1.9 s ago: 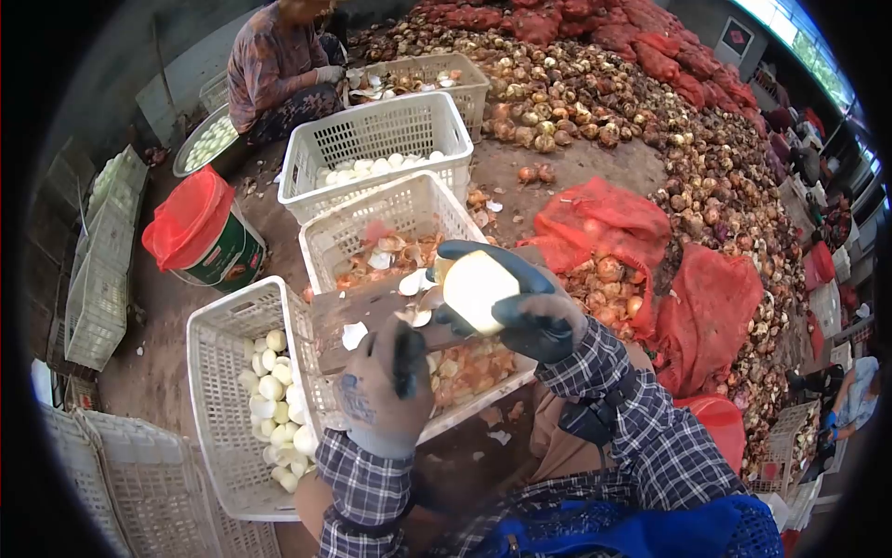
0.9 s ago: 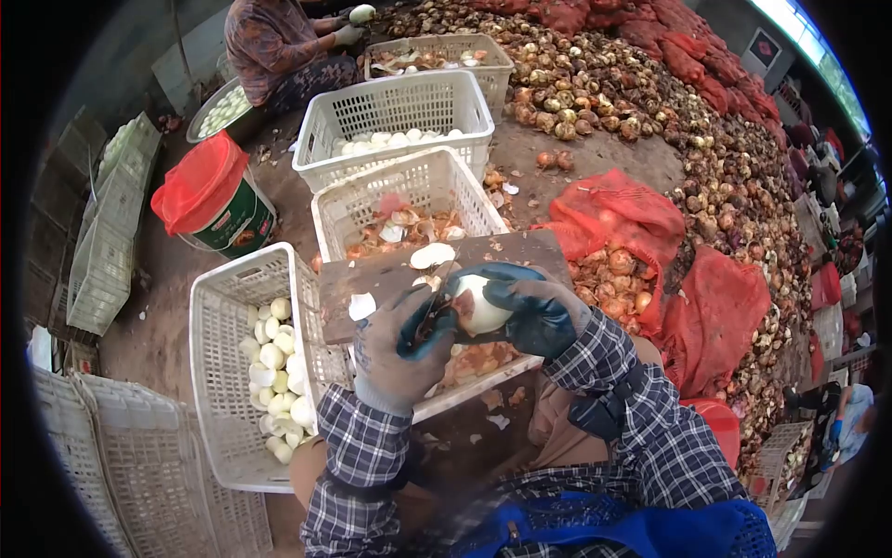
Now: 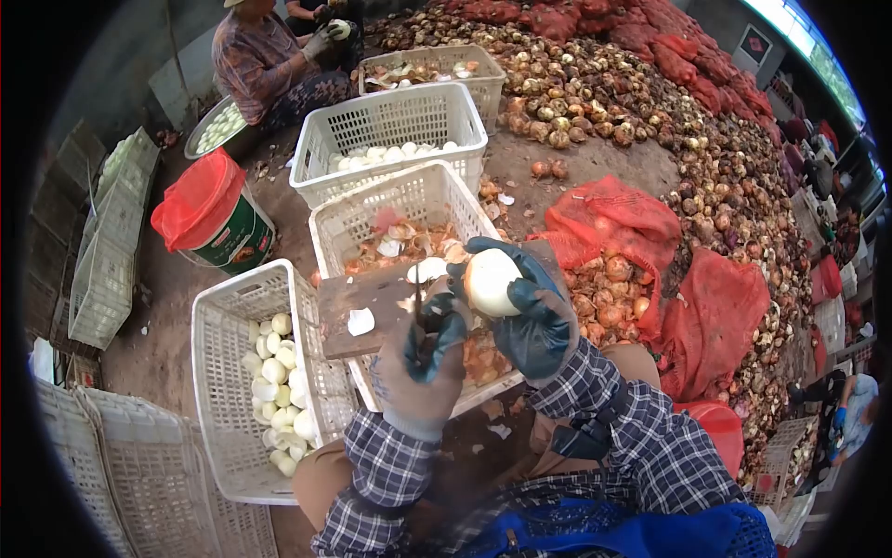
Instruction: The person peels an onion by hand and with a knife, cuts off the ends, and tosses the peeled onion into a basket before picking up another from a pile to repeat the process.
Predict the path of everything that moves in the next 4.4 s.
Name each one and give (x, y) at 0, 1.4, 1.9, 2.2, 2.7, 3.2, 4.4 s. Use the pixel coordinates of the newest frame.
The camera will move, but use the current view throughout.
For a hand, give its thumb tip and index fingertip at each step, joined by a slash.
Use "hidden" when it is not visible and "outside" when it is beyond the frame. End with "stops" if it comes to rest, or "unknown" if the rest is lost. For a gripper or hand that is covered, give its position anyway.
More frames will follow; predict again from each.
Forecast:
smaller white onion: (492, 282) (484, 285) (484, 282) (490, 279) (482, 268) (440, 280) (415, 324)
small dark knife: (418, 304) (442, 318) (464, 332) (445, 331) (464, 327) hidden (312, 304)
left hand: (459, 334)/(440, 312) (452, 359)/(463, 340) (470, 356)/(455, 324) (456, 338)/(442, 321) (465, 347)/(444, 305) (447, 345)/(413, 320) (374, 316)/(349, 295)
right hand: (516, 290)/(480, 245) (498, 316)/(480, 243) (510, 276)/(473, 244) (513, 275)/(486, 238) (529, 252)/(475, 234) (468, 259)/(423, 256) (420, 324)/(404, 275)

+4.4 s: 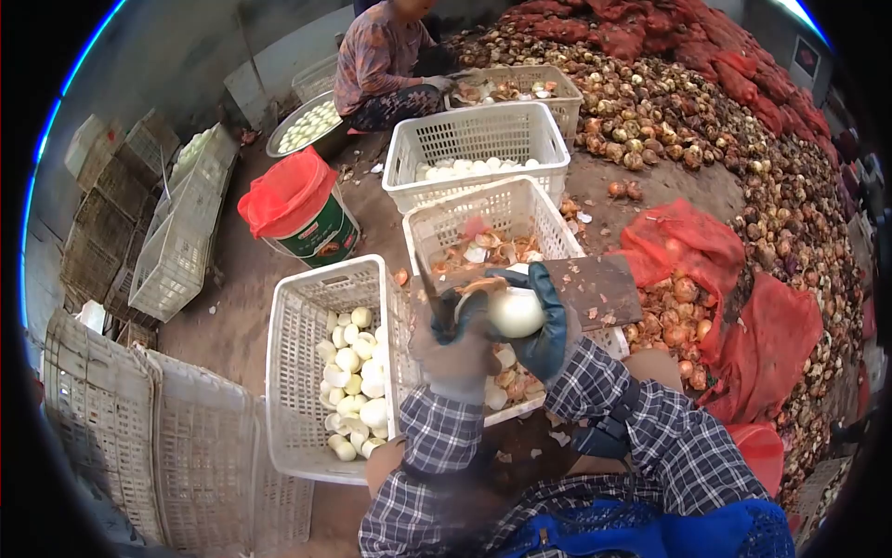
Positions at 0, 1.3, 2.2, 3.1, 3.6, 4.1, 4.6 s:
smaller white onion: (513, 311) hidden (512, 284) (519, 294) (366, 355) hidden hidden
small dark knife: (429, 290) hidden hidden (482, 299) (449, 301) (413, 304) (441, 284)
left hand: (480, 304)/(460, 286) (539, 259)/(532, 259) (507, 348)/(497, 314) (499, 321)/(497, 318) (531, 331)/(523, 329) (448, 297)/(438, 275) (476, 286)/(469, 272)
right hand: (519, 309)/(506, 274) (504, 271)/(474, 271) (541, 256)/(504, 245) (541, 271)/(507, 255) (480, 264)/(439, 257) (740, 255)/(728, 246) (663, 354)/(659, 356)

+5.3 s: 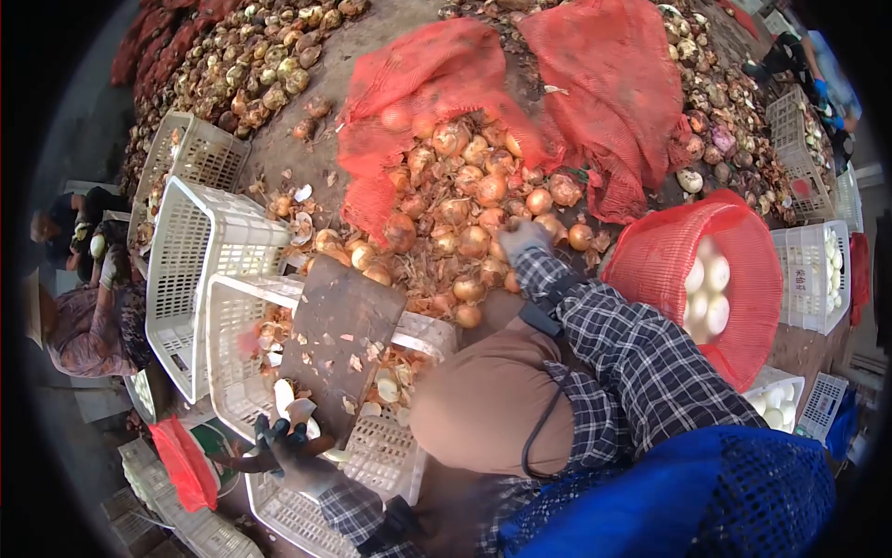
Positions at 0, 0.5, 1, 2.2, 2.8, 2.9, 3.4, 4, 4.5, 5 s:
large orange-skinned onion: hidden hidden (378, 244) (345, 399) (350, 389) (351, 388) (350, 391) (346, 385) (348, 431) (369, 369)
small dark knife: (251, 463) (243, 457) (270, 395) (292, 447) (372, 421) (373, 420) (367, 418) (361, 416) (373, 422) (385, 428)
left hand: (267, 434)/(261, 421) (271, 428)/(266, 413) (290, 397)/(267, 393) (299, 436)/(287, 437) (399, 436)/(362, 429) (400, 436)/(365, 428) (392, 438)/(376, 435) (386, 440)/(377, 433) (384, 449)/(372, 439) (408, 435)/(378, 432)
right hand: (501, 236)/(516, 220) (403, 251)/(404, 225) (370, 222)/(351, 247) (371, 423)/(317, 377) (380, 406)/(318, 364) (381, 405)/(319, 363) (378, 411)/(320, 360) (375, 411)/(325, 361) (351, 440)/(310, 416) (332, 342)/(325, 330)

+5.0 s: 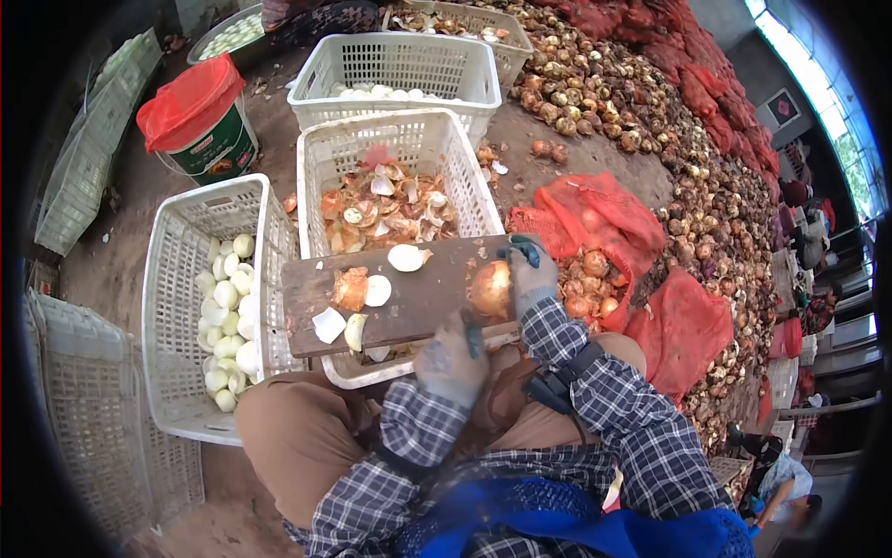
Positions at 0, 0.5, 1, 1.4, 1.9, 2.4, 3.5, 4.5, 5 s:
large orange-skinned onion: (491, 289) (488, 293) (487, 295) (499, 284) (521, 250) (548, 252) (548, 237) (529, 242) (515, 241)
small dark knife: (470, 324) (478, 326) (474, 319) (465, 317) (435, 280) (483, 287) (500, 284) (457, 268) (442, 273)
left hand: (478, 344)/(458, 320) (492, 357)/(464, 319) (481, 352)/(460, 332) (464, 352)/(449, 341) (445, 309)/(432, 293) (470, 330)/(480, 288) (483, 329)/(487, 281) (457, 314)/(460, 273) (439, 310)/(444, 285)
right hand: (509, 253)/(507, 243) (512, 259)/(498, 260) (507, 268)/(499, 264) (524, 241)/(516, 241) (537, 247)/(510, 225) (581, 287)/(513, 209) (590, 258)/(518, 189) (527, 277)/(519, 198) (540, 237)/(504, 215)

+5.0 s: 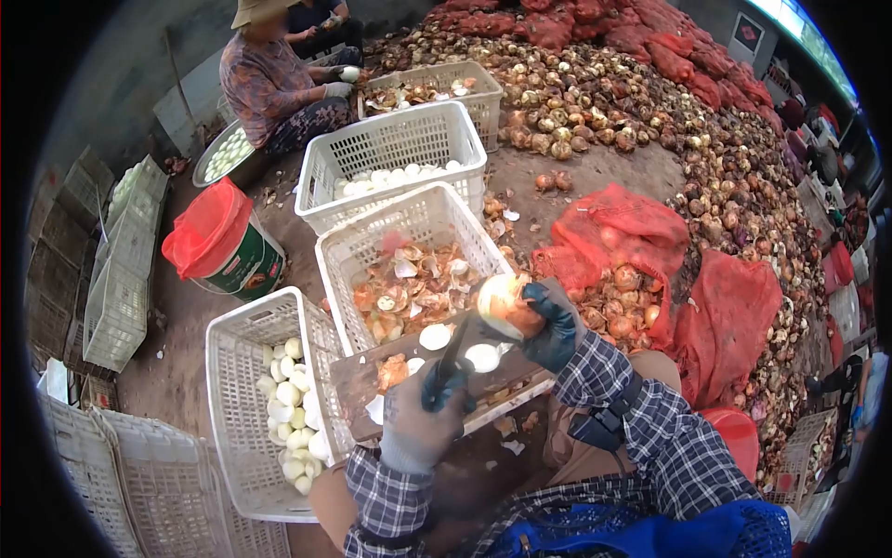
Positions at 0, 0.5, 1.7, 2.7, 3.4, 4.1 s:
large orange-skinned onion: (510, 306) (483, 343) (492, 340) (477, 341) (494, 330) (488, 341)
small dark knife: (452, 352) (423, 313) (403, 328) (431, 353) (438, 364) (424, 338)
left hand: (456, 383)/(457, 361) (453, 356)/(445, 337) (426, 323)/(419, 320) (457, 374)/(432, 324) (434, 375)/(430, 326) (434, 364)/(434, 352)
right hand: (528, 296)/(496, 283) (493, 360)/(465, 314) (518, 338)/(462, 300) (482, 384)/(467, 313) (526, 347)/(471, 298) (519, 352)/(470, 311)

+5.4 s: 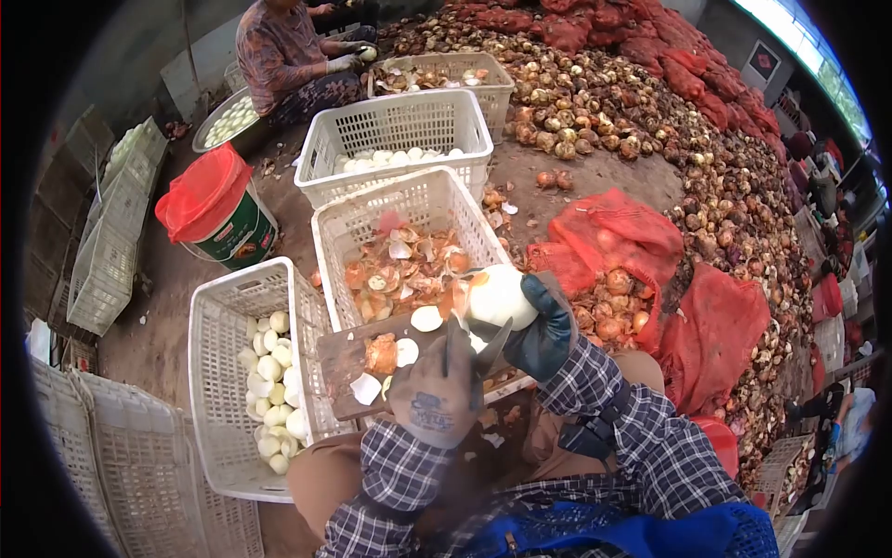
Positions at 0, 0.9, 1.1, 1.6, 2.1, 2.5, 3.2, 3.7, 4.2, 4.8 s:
large orange-skinned onion: (502, 297) (501, 299) (500, 303) (497, 309) (493, 312) (501, 291) (485, 308) (483, 312) (495, 304) (497, 311)
small dark knife: (492, 350) (452, 340) (441, 336) (459, 335) (448, 364) (490, 346) (416, 326) (414, 310) (475, 334) (447, 335)
left hand: (466, 375)/(454, 325) (445, 347)/(444, 290) (450, 363)/(458, 325) (452, 368)/(449, 322) (450, 354)/(447, 344) (482, 369)/(465, 324) (440, 328)/(430, 313) (436, 332)/(437, 325) (463, 361)/(444, 323) (451, 363)/(449, 322)
right hand: (533, 275)/(488, 272) (501, 315)/(494, 266) (502, 317)/(489, 270) (516, 290)/(483, 283) (517, 308)/(480, 277) (531, 273)/(488, 266) (506, 299)/(482, 285) (506, 296)/(469, 287) (515, 290)/(485, 277) (494, 335)/(486, 270)

